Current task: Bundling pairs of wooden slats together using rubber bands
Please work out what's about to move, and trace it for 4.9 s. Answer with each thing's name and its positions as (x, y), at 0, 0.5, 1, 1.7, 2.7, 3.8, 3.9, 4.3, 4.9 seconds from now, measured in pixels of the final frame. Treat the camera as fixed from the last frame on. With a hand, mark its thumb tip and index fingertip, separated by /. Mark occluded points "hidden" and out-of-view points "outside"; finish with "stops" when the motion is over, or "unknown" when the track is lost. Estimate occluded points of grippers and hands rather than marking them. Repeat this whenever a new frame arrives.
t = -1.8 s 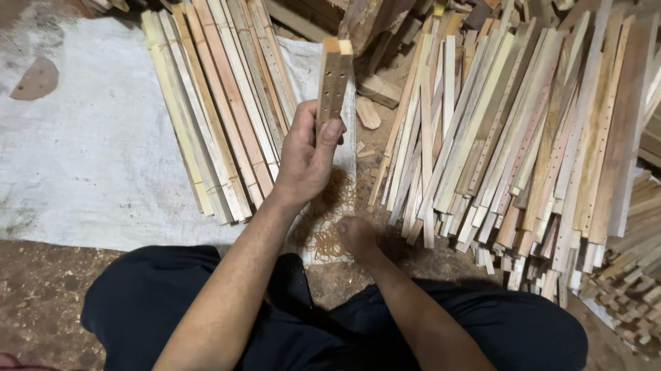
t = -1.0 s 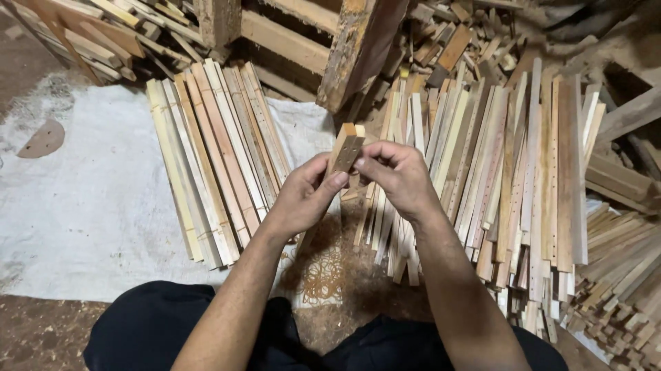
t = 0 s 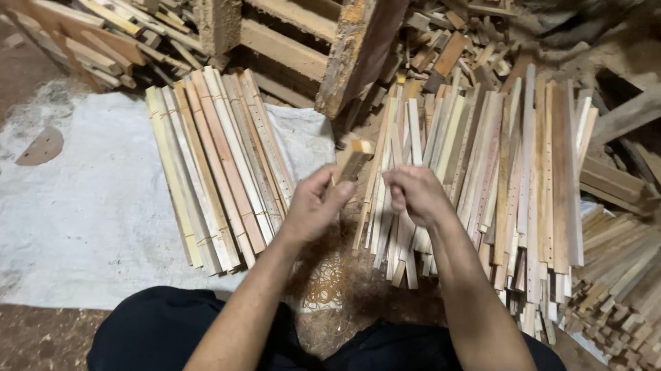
pair of tan drilled wooden slats: (336, 191) (329, 184) (283, 177) (388, 141) (309, 167) (314, 182) (317, 186) (313, 190) (314, 183)
orange rubber band: (372, 175) (326, 186) hidden hidden hidden hidden hidden hidden hidden
orange rubber band: hidden hidden hidden hidden hidden (334, 187) (338, 176) (336, 167) (323, 186)
left hand: (348, 188)/(350, 179) (349, 177)/(331, 146) (289, 146)/(292, 153) (340, 180)/(339, 155) (312, 158)/(321, 146) (325, 173)/(320, 151) (329, 176)/(313, 142) (330, 183)/(337, 167) (330, 170)/(335, 153)
right hand: (389, 174)/(394, 187) (330, 217)/(323, 227) (322, 240)/(315, 247) (353, 187)/(355, 183) (326, 254)/(325, 248) (343, 187)/(340, 189) (348, 176)/(345, 178) (360, 159)/(352, 166) (318, 217)/(316, 231)

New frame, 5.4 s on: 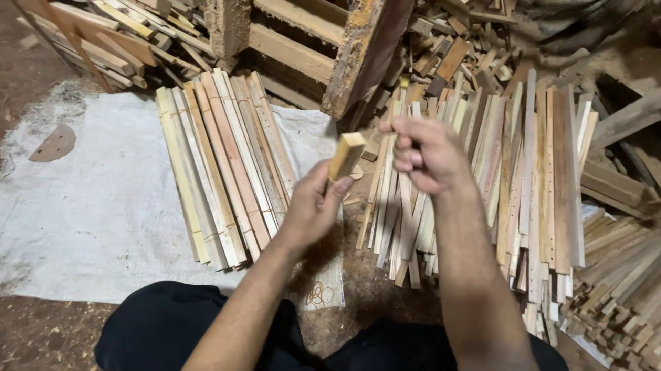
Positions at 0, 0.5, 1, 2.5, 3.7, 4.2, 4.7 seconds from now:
pair of tan drilled wooden slats: (330, 191) (322, 177) (326, 177) (263, 148) (277, 135) (286, 136) (286, 136)
orange rubber band: (367, 147) (330, 171) (330, 166) hidden hidden hidden hidden
left hand: (345, 180)/(352, 169) (341, 175)/(326, 134) (330, 172)/(335, 169) (266, 197)/(268, 194) (290, 180)/(285, 172) (351, 196)/(345, 188) (413, 220)/(410, 214)
right hand: (397, 124)/(391, 132) (357, 191)/(345, 182) (324, 217)/(320, 216) (276, 204)/(275, 198) (296, 192)/(296, 182) (360, 213)/(360, 206) (424, 238)/(434, 245)

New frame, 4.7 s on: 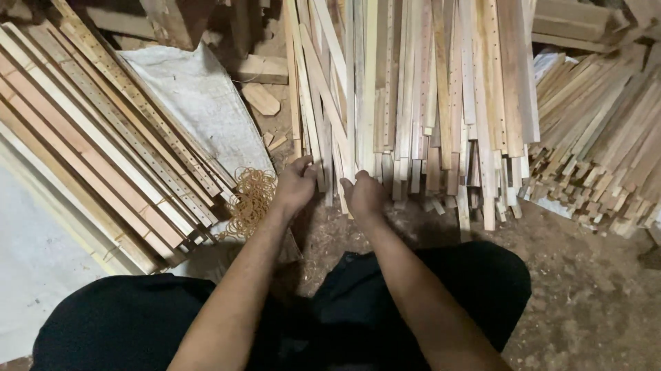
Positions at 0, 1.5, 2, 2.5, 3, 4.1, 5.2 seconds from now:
pair of grey and pale yellow slats: hidden (268, 102) (270, 113) (271, 116) (298, 113) (52, 192) (36, 262)
left hand: (315, 170)/(314, 160) (268, 167)/(278, 168) (268, 167)/(276, 170) (264, 171)/(273, 173) (284, 180)/(291, 176) (43, 188)/(69, 151) (58, 231)/(99, 230)
right hand: (342, 180)/(356, 182) (310, 173)/(315, 176) (285, 176)/(295, 176) (286, 180)/(288, 179) (294, 223)/(289, 208) (265, 243)/(259, 245) (126, 150)/(107, 165)

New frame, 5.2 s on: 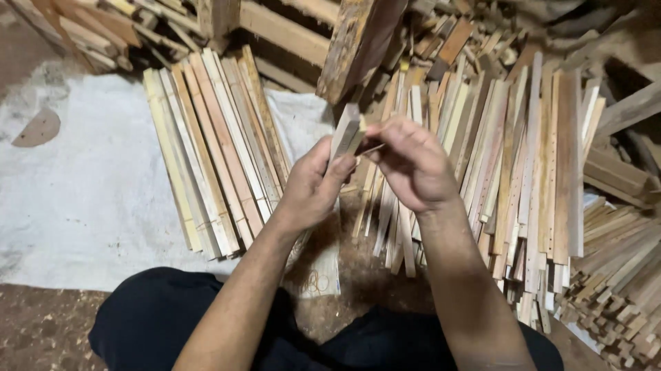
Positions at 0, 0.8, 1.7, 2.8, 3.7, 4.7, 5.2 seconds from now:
pair of grey and pale yellow slats: (325, 175) (328, 172) (326, 177) (336, 178) (320, 175) (348, 187) (324, 177)
orange rubber band: (369, 149) (336, 178) (345, 166) hidden hidden hidden hidden
orange rubber band: hidden hidden hidden hidden (337, 207) (362, 162) (347, 193)
left hand: (354, 162)/(356, 172) (349, 154)/(355, 144) (353, 171)/(346, 138) (356, 162)/(359, 144) (334, 158)/(337, 143) (376, 183)/(371, 166) (336, 188)/(341, 159)
right hand: (393, 137)/(378, 141) (350, 209)/(350, 222) (360, 181)/(359, 175) (334, 228)/(330, 223) (342, 209)/(337, 207) (377, 155)/(361, 158) (371, 201)/(367, 211)

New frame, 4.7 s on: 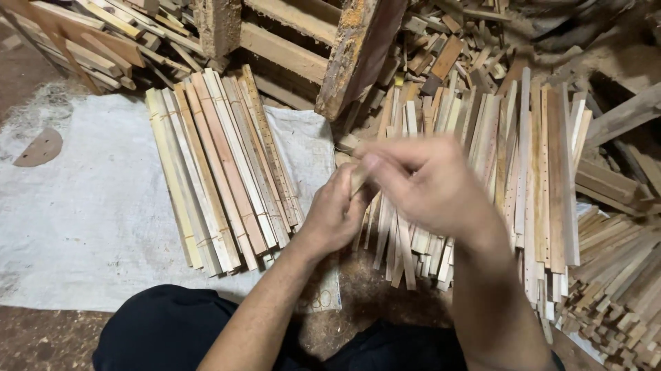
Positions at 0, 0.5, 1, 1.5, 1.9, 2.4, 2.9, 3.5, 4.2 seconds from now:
pair of grey and pale yellow slats: (346, 196) (323, 185) (354, 197) (328, 179) (340, 212) (255, 157) (278, 149) (269, 150) (271, 141)
orange rubber band: (360, 171) (345, 201) (369, 182) (332, 174) hidden hidden hidden hidden hidden
left hand: (374, 191)/(368, 174) (335, 196)/(339, 168) (368, 196)/(374, 189) (356, 183)/(349, 157) (365, 185)/(372, 172) (234, 115)/(245, 121) (287, 180)/(284, 179) (274, 193)/(273, 192) (332, 197)/(331, 196)
right hand: (375, 164)/(359, 167) (369, 209)/(365, 218) (383, 167)/(375, 181) (375, 184)/(383, 157) (378, 136)/(374, 107) (298, 280)/(297, 274) (288, 231)/(290, 217) (276, 196)/(284, 187) (382, 230)/(384, 233)

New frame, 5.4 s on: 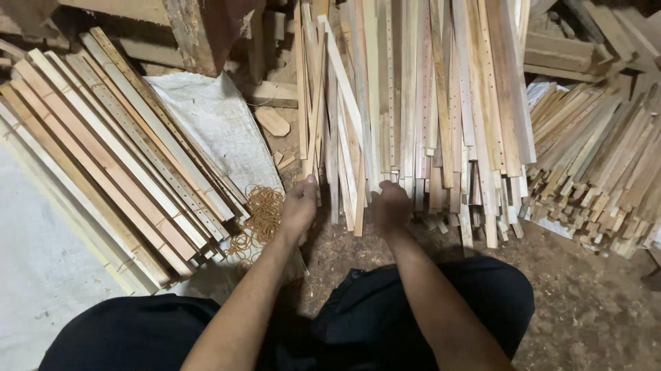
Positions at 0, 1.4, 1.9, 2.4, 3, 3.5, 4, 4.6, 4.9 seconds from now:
pair of cream and pinkish slats: (312, 118) (312, 138) (350, 144) (339, 143) (155, 194) (131, 213) (136, 208) (162, 224) (152, 229)
orange rubber band: hidden hidden hidden hidden hidden hidden (249, 214) (207, 180) (202, 180)
left hand: (309, 180)/(316, 187) (306, 187)/(311, 194) (302, 222)/(312, 233) (286, 211)/(299, 207) (153, 177)/(159, 160) (138, 193)/(137, 169) (142, 193)/(146, 169) (172, 211)/(186, 186) (152, 215)/(168, 179)
right hand: (374, 193)/(382, 183) (304, 256)/(307, 225) (332, 172)/(330, 159) (313, 189)/(311, 173) (217, 265)/(226, 248) (260, 253)/(263, 253) (249, 224)/(249, 223) (204, 169)/(212, 181) (210, 163)/(217, 175)

